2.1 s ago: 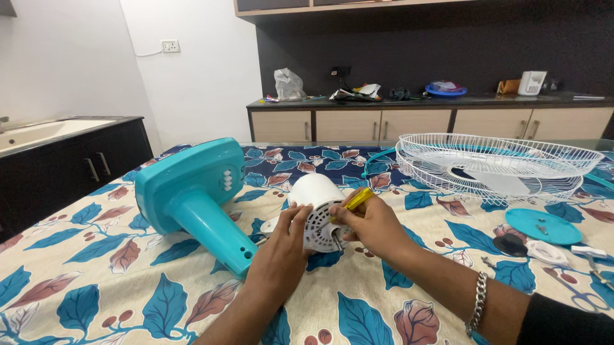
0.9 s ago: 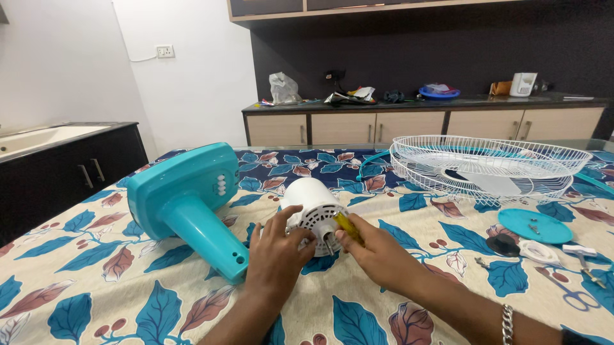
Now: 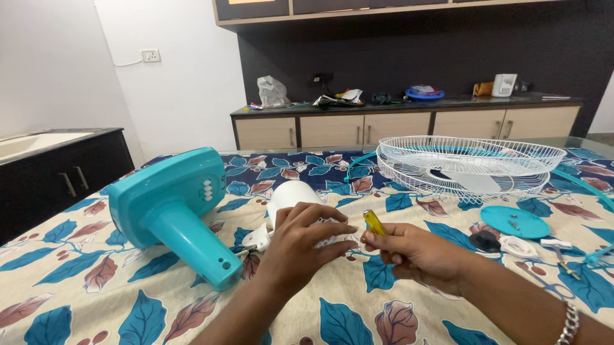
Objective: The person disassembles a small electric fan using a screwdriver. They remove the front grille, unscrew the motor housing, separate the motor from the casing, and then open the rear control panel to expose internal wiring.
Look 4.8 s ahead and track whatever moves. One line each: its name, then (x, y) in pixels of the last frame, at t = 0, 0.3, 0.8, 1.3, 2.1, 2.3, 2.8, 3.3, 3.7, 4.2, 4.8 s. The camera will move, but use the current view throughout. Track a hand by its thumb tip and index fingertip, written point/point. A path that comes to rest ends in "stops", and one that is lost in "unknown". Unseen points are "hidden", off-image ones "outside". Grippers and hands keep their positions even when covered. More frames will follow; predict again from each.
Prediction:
yellow-handled screwdriver: (375, 228) (454, 234) (476, 241) (434, 209) (338, 221) (334, 206) (329, 198) (326, 177) (342, 180) (333, 200) (321, 178)
left hand: (353, 251)/(349, 234) (306, 230)/(296, 207) (295, 246)/(278, 220) (295, 244)/(272, 224) (293, 243)/(282, 215) (294, 243)/(281, 216) (292, 228)/(289, 201) (310, 229)/(310, 205) (311, 229)/(309, 204) (306, 226)/(308, 203) (305, 226)/(307, 205)
right hand: (367, 232)/(367, 247) (450, 249)/(456, 251) (463, 250)/(476, 253) (422, 196)/(419, 204) (332, 232)/(339, 220) (331, 212)/(341, 192) (323, 208)/(329, 192) (322, 163)/(323, 162) (339, 169)/(340, 169) (324, 205)/(332, 197) (308, 162)/(313, 164)

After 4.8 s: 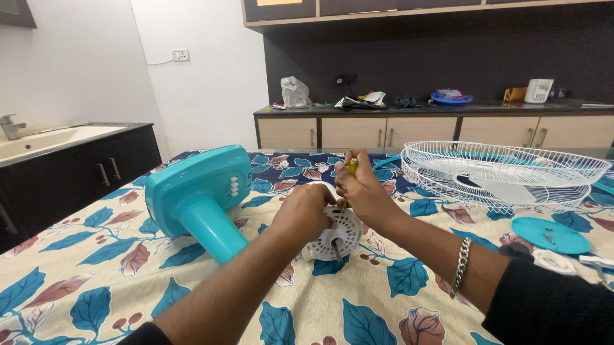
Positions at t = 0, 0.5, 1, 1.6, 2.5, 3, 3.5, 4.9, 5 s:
yellow-handled screwdriver: (349, 178) (354, 179) (358, 167) (349, 180) (333, 205) (403, 176) (391, 207) (348, 198) (347, 194)
white perforated motor cover: (335, 235) (332, 239) (333, 237) (335, 234) (335, 249) (334, 240) (342, 239) (296, 177) (308, 179)
left hand: (330, 226)/(332, 205) (321, 229)/(322, 217) (326, 230)/(317, 211) (336, 251)/(328, 202) (335, 277)/(315, 200) (304, 248)/(326, 207) (340, 248)/(351, 224) (269, 169)/(292, 169) (279, 162)/(297, 164)
right hand: (336, 162)/(341, 165) (341, 162)/(342, 168) (370, 126)/(362, 140) (324, 169)/(321, 166) (332, 177)/(326, 198) (415, 134)/(412, 153) (403, 177)/(405, 196) (322, 193)/(331, 166) (320, 186)/(319, 181)

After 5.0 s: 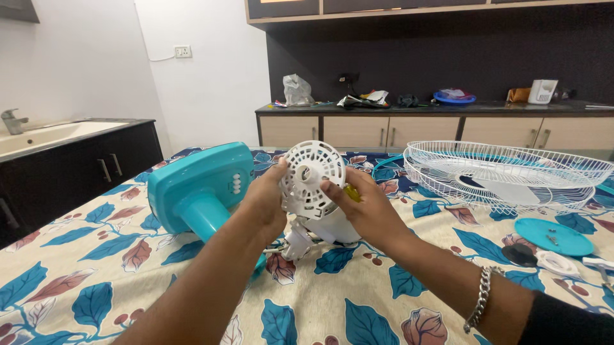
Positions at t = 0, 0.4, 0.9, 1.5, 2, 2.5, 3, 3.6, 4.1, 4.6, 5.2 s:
yellow-handled screwdriver: (352, 194) (377, 200) (460, 181) (470, 213) (392, 231) (378, 223) (379, 231) (381, 238) (384, 254) (386, 252) (385, 249)
white fan motor housing: (330, 217) (340, 212) (335, 207) (336, 209) (333, 217) (326, 223) (322, 224) (329, 232) (331, 241) stops
white perforated motor cover: (313, 178) (352, 141) (422, 184) (470, 239) (475, 233) stops
left hand: (283, 161)/(301, 163) (340, 239)/(307, 179) (332, 229)/(305, 189) (331, 242)/(290, 196) (310, 241)/(295, 198) (293, 245)/(286, 198) (292, 246)/(283, 200) (292, 252)/(292, 205) (289, 242)/(276, 226) (302, 270)/(285, 291) (300, 269)/(302, 260)
right hand: (325, 186)/(323, 180) (368, 153)/(358, 163) (431, 192)/(440, 181) (439, 225)/(451, 223) (378, 224)/(376, 248) (365, 223)/(364, 236) (370, 243)/(369, 228) (370, 242)/(371, 243) (368, 261)/(378, 239) (373, 252)/(383, 259) (375, 253)/(384, 254)

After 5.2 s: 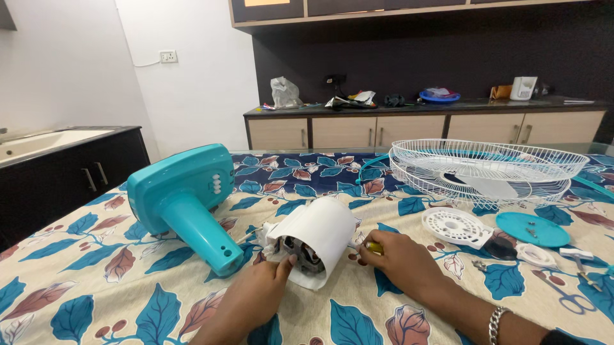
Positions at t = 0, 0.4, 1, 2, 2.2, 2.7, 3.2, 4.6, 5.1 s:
left hand: (288, 271)/(290, 262) (293, 263)/(279, 294) (339, 186)/(310, 189) (334, 213)/(314, 214) (331, 215)/(312, 213) (331, 216)/(312, 212) (331, 217)/(311, 211) stops
right hand: (362, 252)/(371, 253) (355, 261)/(366, 247) (353, 262)/(360, 231) (355, 251)/(364, 263) (351, 261)/(358, 238) (353, 261)/(361, 234) (355, 253)/(363, 262) (355, 260)/(368, 258) (356, 261)/(368, 259)

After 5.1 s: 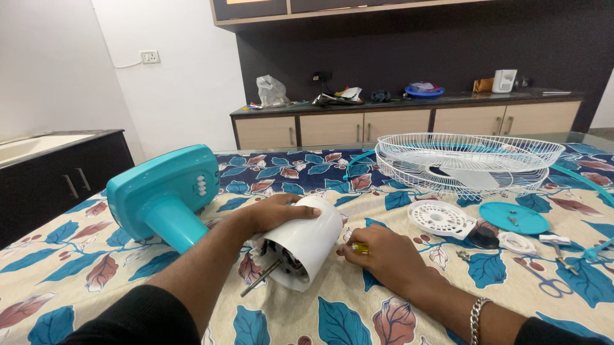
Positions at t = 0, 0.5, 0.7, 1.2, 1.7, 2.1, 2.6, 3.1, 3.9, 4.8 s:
yellow-handled screwdriver: (358, 248) (356, 247) (358, 244) (352, 253) (346, 251) (339, 230) (341, 239) (340, 241) (343, 229) (340, 232)
white fan motor housing: (300, 241) (301, 241) (299, 240) (299, 241) (297, 240) (288, 239) stops
left hand: (315, 213)/(296, 205) (315, 213)/(295, 203) (313, 213)/(295, 202) (312, 214)/(299, 202) (309, 213)/(299, 201) (299, 209)/(288, 199) (315, 222)/(295, 192) (311, 230)/(292, 195) stops
right hand: (344, 255)/(357, 253) (341, 255)/(358, 249) (343, 251)/(354, 249) (340, 258)/(355, 262) (340, 260)/(336, 238) (320, 234)/(322, 246) (335, 250)/(336, 235) (329, 251)/(335, 238) (329, 233)/(339, 242) (331, 241)/(337, 236)

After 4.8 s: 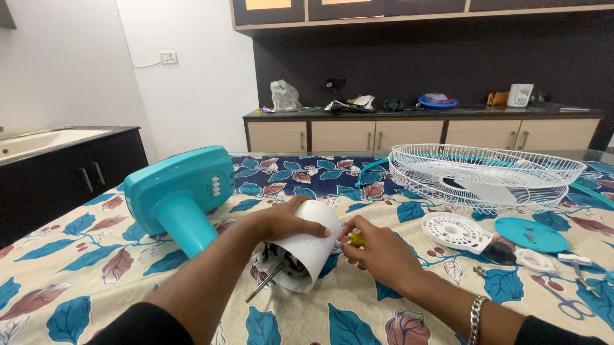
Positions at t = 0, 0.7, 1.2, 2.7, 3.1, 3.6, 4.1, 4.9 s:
yellow-handled screwdriver: (355, 239) (458, 251) (481, 299) hidden (469, 288) stops
white fan motor housing: (301, 243) (301, 242) (301, 243) (310, 227) (313, 228) (323, 227) (293, 235) (302, 235)
left hand: (325, 234)/(306, 199) (324, 233)/(307, 199) (286, 202)/(277, 191) (320, 240)/(269, 199) (327, 245)/(271, 213) (347, 267)/(284, 219) (314, 211)/(269, 181) (332, 224)/(293, 170)
right hand: (343, 248)/(348, 243) (430, 253)/(428, 241) (430, 275)/(437, 260) (353, 216)/(339, 205) (353, 205)/(327, 212) (338, 208)/(322, 214) (325, 195)/(316, 187) (352, 201)/(300, 220)

